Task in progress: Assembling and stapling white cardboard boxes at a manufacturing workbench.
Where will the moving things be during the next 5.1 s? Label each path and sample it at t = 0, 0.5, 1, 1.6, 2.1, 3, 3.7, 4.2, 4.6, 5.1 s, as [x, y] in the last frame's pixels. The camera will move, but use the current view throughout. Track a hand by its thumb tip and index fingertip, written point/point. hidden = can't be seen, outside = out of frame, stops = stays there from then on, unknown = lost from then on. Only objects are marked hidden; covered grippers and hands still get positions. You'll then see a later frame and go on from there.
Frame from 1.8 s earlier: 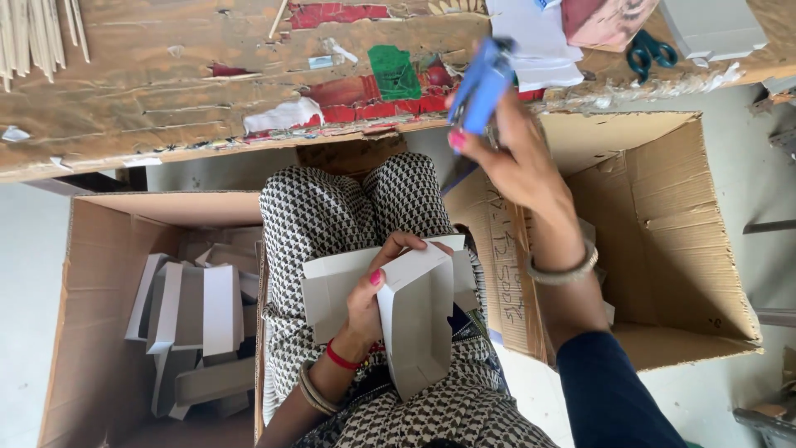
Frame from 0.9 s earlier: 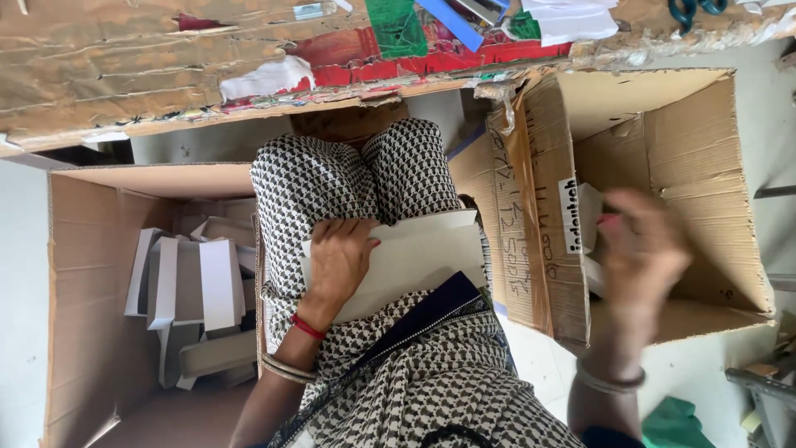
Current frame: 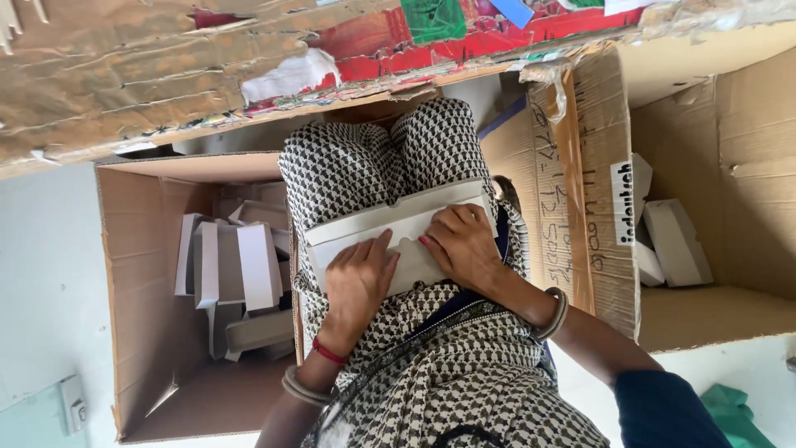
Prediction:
blue stapler: [516, 9] [516, 9] [516, 9] [516, 9] [516, 9] [576, 261] [568, 322] [572, 37] outside outside
white cardboard box: [400, 239] [429, 220] [411, 235] [435, 289] [435, 308] [438, 304] [448, 324] [433, 325] [409, 136] [446, 288]
left hand: [394, 250]/[390, 234] [375, 254]/[374, 234] [412, 258]/[389, 192] [388, 293]/[410, 265] [396, 270]/[420, 258] [410, 280]/[452, 250] [419, 302]/[476, 217] [403, 330]/[444, 257] [365, 305]/[248, 241] [434, 282]/[416, 213]
right hand: [427, 240]/[430, 231] [487, 239]/[432, 206] [462, 283]/[458, 211] [498, 252]/[460, 248] [482, 232]/[479, 234] [520, 296]/[560, 208] [482, 310]/[545, 263] [520, 123]/outside [505, 113]/outside [488, 256]/[467, 211]

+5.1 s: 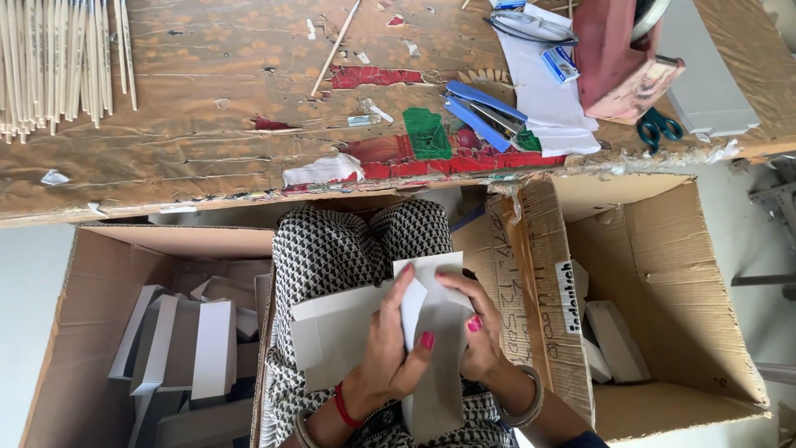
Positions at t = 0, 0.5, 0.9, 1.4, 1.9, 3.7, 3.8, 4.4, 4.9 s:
blue stapler: [488, 116] [488, 116] [488, 116] [564, 133] [494, 386] [483, 111] stops
white cardboard box: [432, 342] [430, 369] [422, 371] [430, 373] [440, 391] [627, 336] stops
white cardboard box: [338, 333] [338, 333] [338, 333] [338, 333] [338, 333] [392, 307] [404, 312] [404, 304] [456, 256]
left hand: [426, 330]/[412, 272] [416, 338]/[409, 326] [379, 319]/[404, 316] [394, 324]/[419, 313] [417, 357]/[447, 328] [381, 291]/[375, 274] [392, 289]/[389, 283] [393, 336]/[390, 321] [387, 303]/[387, 274]
right hand: [468, 311]/[449, 276] [482, 295]/[461, 302] [454, 226]/[462, 221] [552, 149]/[538, 112] [430, 394]/[460, 355] unknown

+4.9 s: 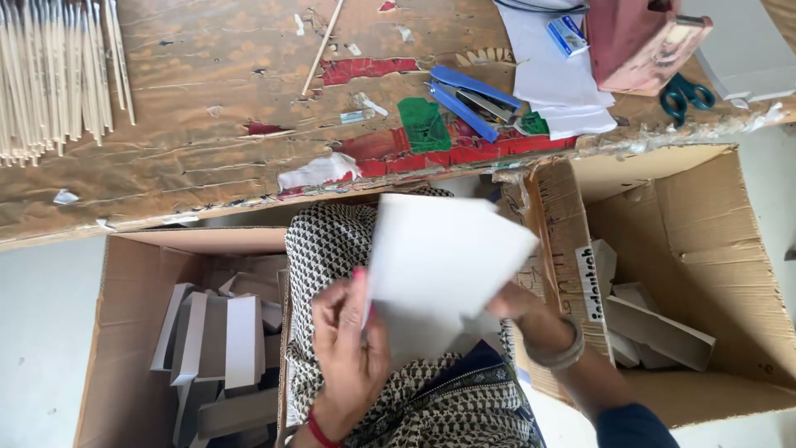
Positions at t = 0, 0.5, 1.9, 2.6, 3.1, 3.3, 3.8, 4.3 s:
blue stapler: [474, 103] [474, 103] [445, 95] [486, 358] [511, 337] [515, 337] [442, 92] [436, 99]
white cardboard box: [442, 268] [399, 312] [419, 359] [390, 357] [382, 350] [385, 350] [336, 351] [430, 254]
left hand: [384, 315]/[380, 285] [406, 311]/[368, 260] [398, 313]/[428, 289] [413, 328]/[442, 298] [394, 325]/[441, 259] [401, 328]/[442, 266] [327, 338]/[320, 283] [437, 344]/[396, 278]
right hand: [435, 294]/[414, 266] [433, 319]/[432, 263] [451, 124]/[473, 66] [425, 371]/[460, 317] [440, 348]/[481, 296] [445, 331]/[480, 298] [456, 132]/[469, 70] [452, 236]/[489, 171]

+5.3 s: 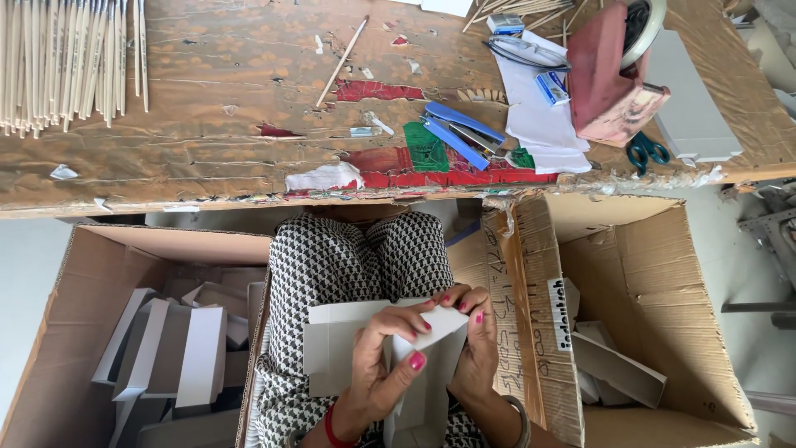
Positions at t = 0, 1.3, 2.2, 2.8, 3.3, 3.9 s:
blue stapler: [463, 134] [491, 362] [507, 344] [503, 178] [471, 144] [471, 144]
white cardboard box: [423, 373] [428, 384] [436, 373] [427, 361] [446, 367] [616, 358]
white cardboard box: [336, 348] [336, 348] [336, 348] [336, 348] [336, 348] [397, 336]
left hand: [418, 349]/[409, 336] [408, 335]/[437, 316] [402, 341]/[440, 288] [389, 325]/[428, 303] [417, 312]/[449, 288] [370, 313]/[387, 301]
right hand: [481, 309]/[460, 317] [441, 373]/[477, 323] [445, 359]/[480, 310] [472, 216]/[485, 155] [507, 322]/[485, 294] [422, 330]/[425, 293]

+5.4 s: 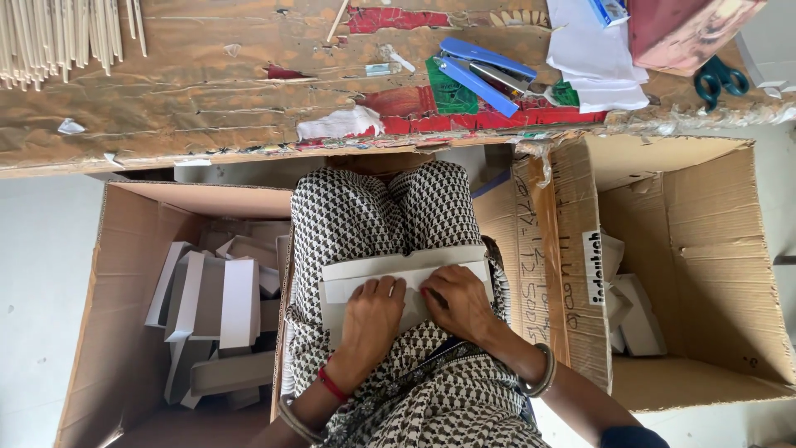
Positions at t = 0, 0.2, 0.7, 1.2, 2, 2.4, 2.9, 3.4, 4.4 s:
blue stapler: [485, 75] [485, 75] [485, 75] [485, 75] [485, 75] [485, 75] [601, 120] [543, 337] [561, 320]
white cardboard box: [405, 289] [405, 306] [484, 210] [445, 287] [478, 346] [454, 336] [446, 316] [445, 329] [456, 319]
left hand: [391, 297]/[396, 285] [402, 291]/[405, 288] [450, 313]/[426, 269] [453, 317]/[424, 249] [448, 339]/[434, 313] [406, 295]/[440, 282] [417, 275]/[447, 255] [435, 297]/[468, 265] [441, 322]/[471, 243]
right hand: [429, 292]/[425, 284] [433, 271]/[426, 272] [419, 316]/[389, 285] [458, 284]/[458, 242] [539, 282]/[510, 290] [476, 176]/[483, 156] [614, 141]/[586, 92] [454, 352]/[500, 300] [483, 311]/[523, 279]

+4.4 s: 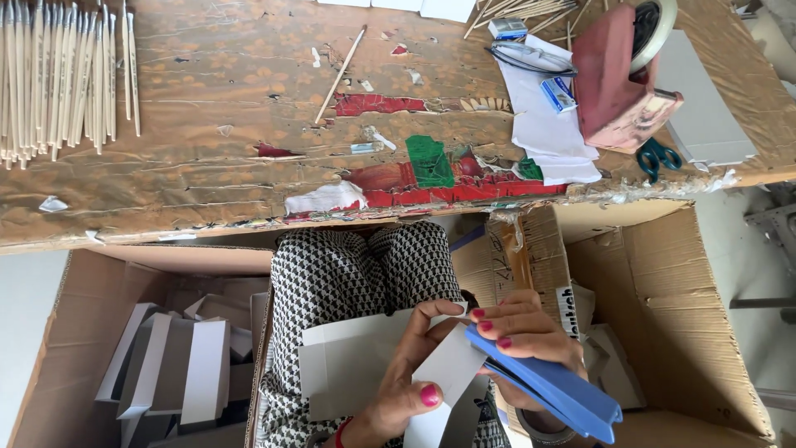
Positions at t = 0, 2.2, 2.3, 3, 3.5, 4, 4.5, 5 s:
blue stapler: [544, 383] [471, 135] [471, 135] [534, 268] outside [537, 437] [522, 264] [476, 169]
white cardboard box: [448, 388] [493, 388] [479, 398] [437, 432] outside outside [434, 436] [442, 414]
right hand: [472, 378]/[506, 345] [479, 359]/[477, 353] [466, 330]/[468, 318] [543, 290]/[515, 241] outside/[456, 430] [462, 437]/[509, 390] [474, 293]/[500, 215] [456, 375]/[428, 341]

